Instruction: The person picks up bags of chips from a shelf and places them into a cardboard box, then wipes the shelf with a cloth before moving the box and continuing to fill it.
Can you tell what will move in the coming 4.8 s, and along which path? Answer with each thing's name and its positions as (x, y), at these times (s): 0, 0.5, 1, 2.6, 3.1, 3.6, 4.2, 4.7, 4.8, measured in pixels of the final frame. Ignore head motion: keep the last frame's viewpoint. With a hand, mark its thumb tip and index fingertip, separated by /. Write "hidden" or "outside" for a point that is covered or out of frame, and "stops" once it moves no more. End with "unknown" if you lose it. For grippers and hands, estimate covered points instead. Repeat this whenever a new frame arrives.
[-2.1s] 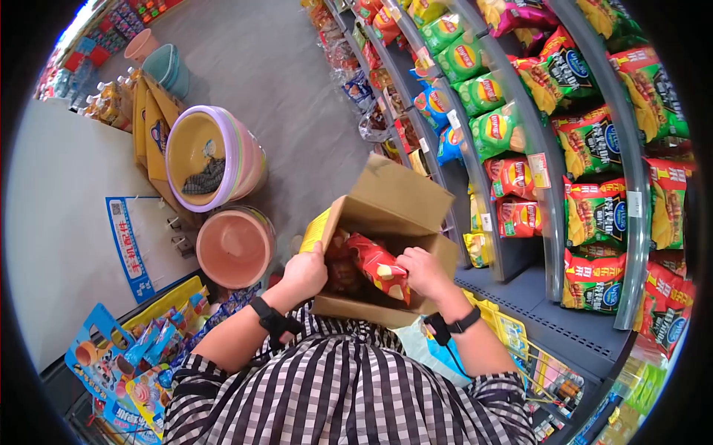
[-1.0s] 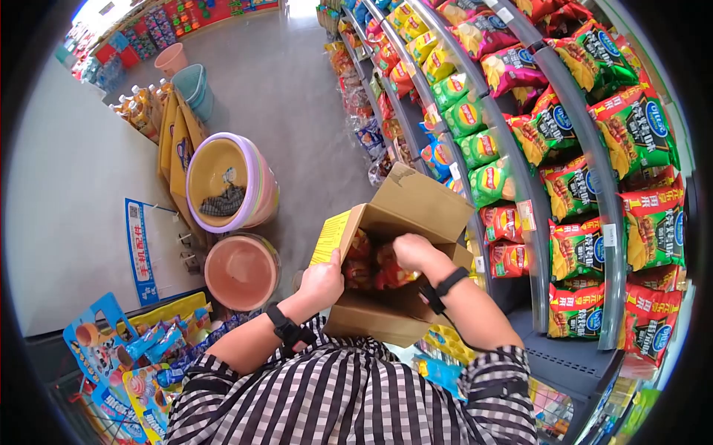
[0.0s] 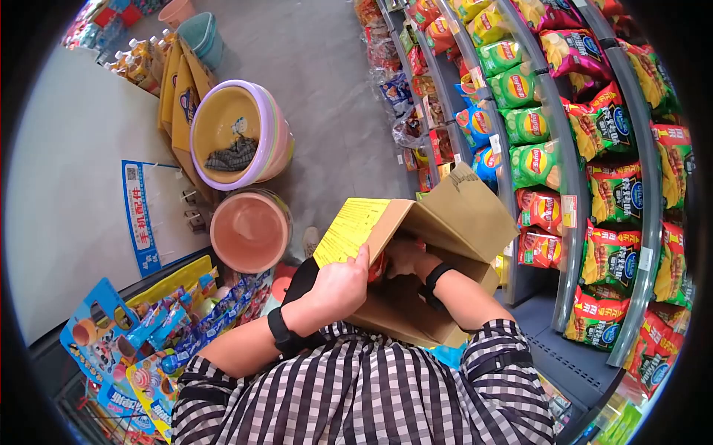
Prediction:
open cardboard box: (414, 261) (412, 257) (407, 235) (394, 232) (392, 232) (414, 239) (403, 242) (424, 234) (428, 238)
red Lay's chip bag: (381, 265) (370, 276) (415, 216) (530, 291) (534, 283) (540, 285) hidden hidden hidden
red Lay's chip bag: hidden hidden hidden (398, 228) (398, 228) (398, 228) (398, 228) (406, 232) (412, 237)
left hand: (358, 275)/(362, 246) (347, 277)/(348, 250) (348, 251)/(343, 226) (330, 221)/(333, 197) (332, 230)/(333, 207) (355, 232)/(358, 207) (346, 238)/(348, 215) (364, 244)/(371, 212) (365, 248)/(374, 215)
right hand: (390, 274)/(377, 250) (375, 290)/(370, 268) (409, 245)/(430, 224) (529, 288)/(524, 284) (547, 277)/(537, 284) (555, 284)/(547, 284) (536, 294)/(546, 288) (412, 241)/(417, 212) (413, 241)/(416, 217)

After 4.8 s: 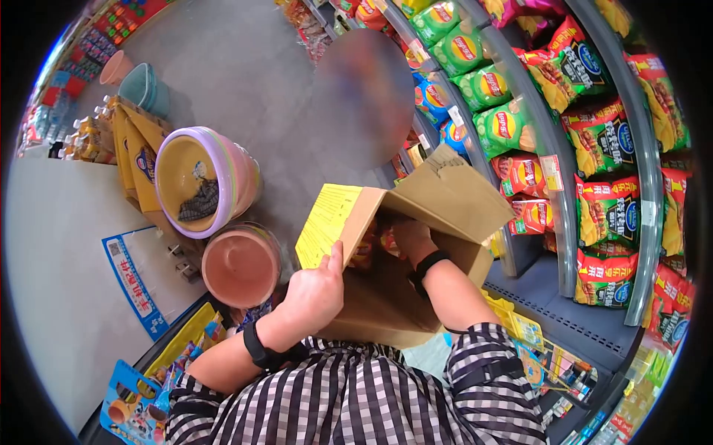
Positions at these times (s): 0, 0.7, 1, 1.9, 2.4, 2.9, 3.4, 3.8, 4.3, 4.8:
open cardboard box: (396, 250) (369, 245) (387, 248) (393, 238) (401, 257) (413, 264) (424, 289) (425, 271) (387, 245) (390, 248)
red Lay's chip bag: (391, 238) (459, 249) (510, 275) (421, 233) (373, 228) (378, 260) (376, 291) (389, 263) (512, 264) (536, 261)
left hand: (332, 279)/(333, 242) (309, 264)/(302, 245) (321, 255)/(315, 231) (322, 259)/(316, 231) (331, 282)/(332, 245) (343, 296)/(341, 259) (350, 313)/(352, 277) (334, 291)/(334, 262) (309, 258)/(308, 235) (309, 264)/(315, 242)
right hand: (392, 243)/(389, 217) (490, 264)/(481, 274) (537, 287)/(530, 292) (425, 261)/(424, 279) (365, 235)/(369, 226) (373, 253)/(374, 221) (360, 285)/(353, 248) (401, 293)/(402, 253) (523, 268)/(532, 266) (548, 261)/(556, 267)

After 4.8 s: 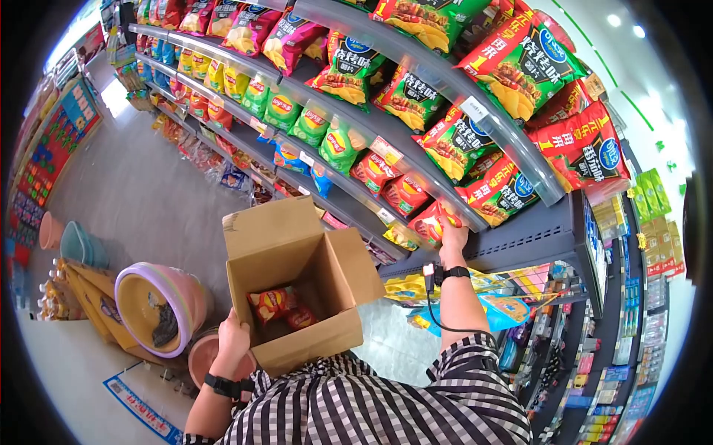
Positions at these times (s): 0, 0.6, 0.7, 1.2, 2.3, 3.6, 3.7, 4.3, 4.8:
open cardboard box: (295, 285) (296, 288) (297, 287) (300, 289) (358, 289) (292, 291) (290, 291) (325, 277) (361, 286)
red Lay's chip bag: (436, 222) (440, 213) (439, 213) (433, 208) hidden hidden hidden hidden hidden
red Lay's chip bag: (272, 303) (272, 303) (272, 303) (272, 303) (310, 321) (434, 216) (434, 216) (441, 224) (441, 224)
red Lay's chip bag: (300, 318) (300, 318) (300, 318) (300, 318) (300, 318) (300, 318) (300, 318) (300, 318) (321, 327)
left hand: (243, 324)/(240, 308) (246, 325)/(240, 309) (248, 324)/(242, 308) (252, 323)/(245, 306) (276, 348)/(266, 320) (238, 330)/(234, 312) (239, 329)/(233, 311) (252, 328)/(241, 303) (267, 361)/(257, 327)
right hand: (443, 216)/(458, 214) (444, 218)/(450, 227) (444, 215)/(449, 219) (440, 203)/(445, 202) (310, 318)/(299, 300) (433, 214)/(450, 218) (433, 212)/(447, 219) (311, 289)/(307, 275) (291, 309)/(282, 294)

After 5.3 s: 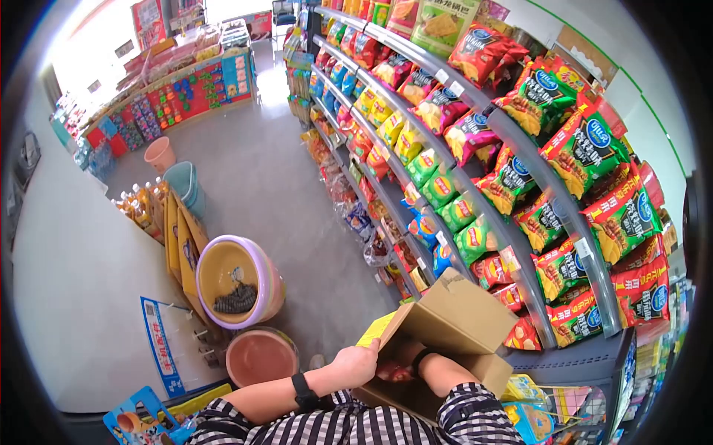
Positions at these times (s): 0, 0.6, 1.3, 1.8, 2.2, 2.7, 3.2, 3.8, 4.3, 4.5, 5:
open cardboard box: (437, 347) (349, 291) (317, 220) (317, 226) stops
red Lay's chip bag: (392, 370) (436, 294) (405, 259) (395, 218) (408, 243) (449, 303) (486, 349) (492, 355) (476, 341) (492, 347) (514, 339)
left hand: (370, 361)/(372, 343) (334, 317)/(329, 316) (293, 233)/(282, 225) (373, 214)/(384, 216) (396, 256)/(398, 243) (441, 321)/(442, 301) (474, 354)/(485, 333) (517, 344)/(527, 348) (517, 333)/(524, 338) (514, 325)/(517, 327) (517, 323)/(519, 320)
right hand: (390, 360)/(389, 345) (438, 312)/(441, 297) (413, 277)/(416, 271) (395, 244)/(403, 237) (417, 248)/(424, 245) (444, 328)/(453, 323) (479, 354)/(480, 352) (491, 352)/(493, 356) (480, 355)/(480, 356) (494, 357)/(493, 357) (517, 347)/(521, 348)

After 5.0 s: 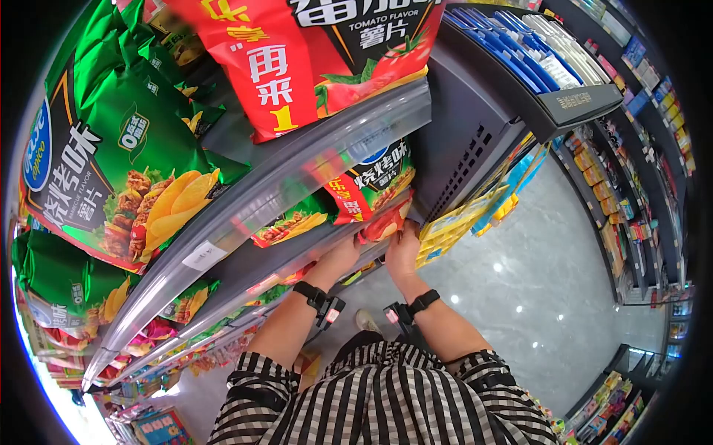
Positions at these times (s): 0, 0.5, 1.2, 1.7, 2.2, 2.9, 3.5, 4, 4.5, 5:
left hand: (360, 238)/(356, 228) (383, 248)/(371, 223) (390, 258)/(397, 233) (387, 247)/(388, 220) (322, 413)/(325, 412) (310, 424)/(310, 419) outside/(316, 444) outside (313, 435)/(316, 433) (315, 428)/(316, 424)
right hand: (397, 231)/(399, 223) (398, 223)/(405, 211) (384, 261)/(398, 243) (432, 321)/(433, 310) (489, 317)/(490, 316) (418, 333)/(419, 329) (340, 296)/(335, 284) (303, 251)/(309, 236) (298, 244)/(303, 227) (312, 249)/(318, 235)

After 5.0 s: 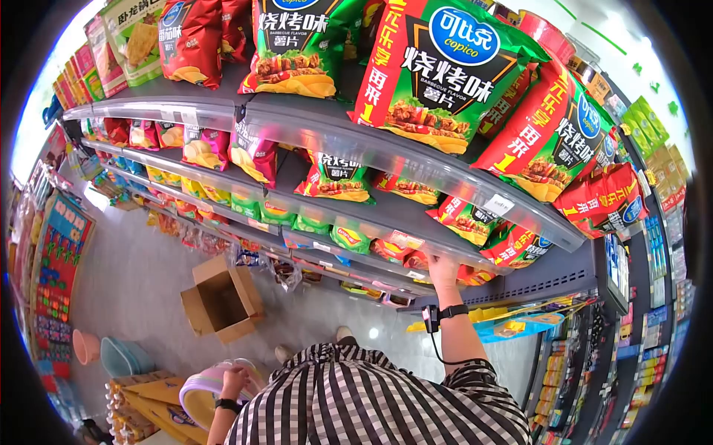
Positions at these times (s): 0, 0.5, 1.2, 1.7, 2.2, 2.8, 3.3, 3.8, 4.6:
left hand: (245, 371)/(247, 370) (241, 379)/(242, 378) (224, 392)/(227, 393) (221, 383)/(225, 387) (221, 386)/(227, 390) (179, 353)/(183, 355) (141, 356)/(144, 357) (174, 393)/(172, 394) (101, 303)/(105, 306)
right hand: (428, 250)/(437, 245) (381, 343)/(381, 334) (349, 317)/(350, 314) (297, 299)/(296, 289) (290, 288)/(290, 281) (286, 283)/(291, 278) (188, 260)/(192, 256) (165, 237)/(169, 233) (148, 224)/(150, 224)

